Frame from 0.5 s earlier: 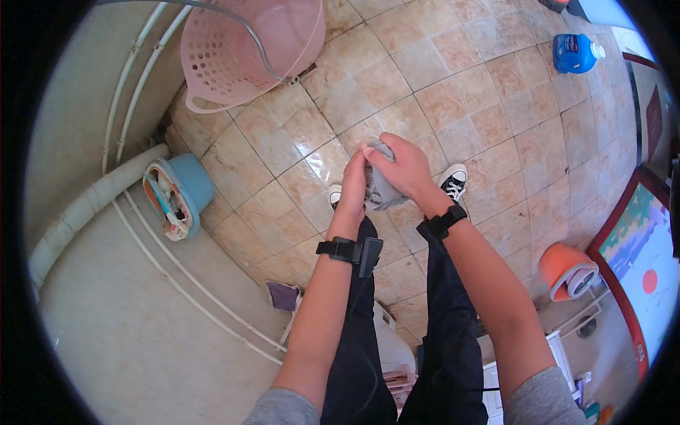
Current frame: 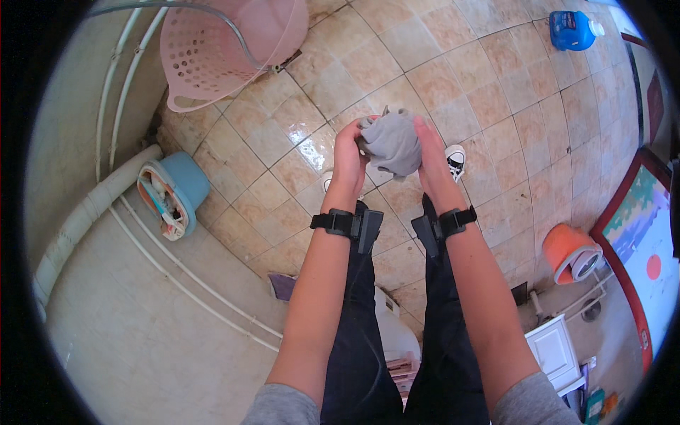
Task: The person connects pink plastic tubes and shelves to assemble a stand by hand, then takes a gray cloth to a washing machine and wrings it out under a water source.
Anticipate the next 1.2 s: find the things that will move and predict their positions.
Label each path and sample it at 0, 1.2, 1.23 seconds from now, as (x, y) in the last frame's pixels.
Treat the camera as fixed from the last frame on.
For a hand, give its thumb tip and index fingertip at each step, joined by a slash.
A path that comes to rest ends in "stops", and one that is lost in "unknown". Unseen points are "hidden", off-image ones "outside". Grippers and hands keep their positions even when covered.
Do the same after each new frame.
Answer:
gray cloth: (391, 143) (572, 171) (603, 188)
left hand: (361, 117)/(373, 111) (236, 225)/(260, 202) (207, 265)/(229, 242)
right hand: (409, 115)/(401, 114) (607, 116)/(588, 116) (638, 139)/(621, 139)

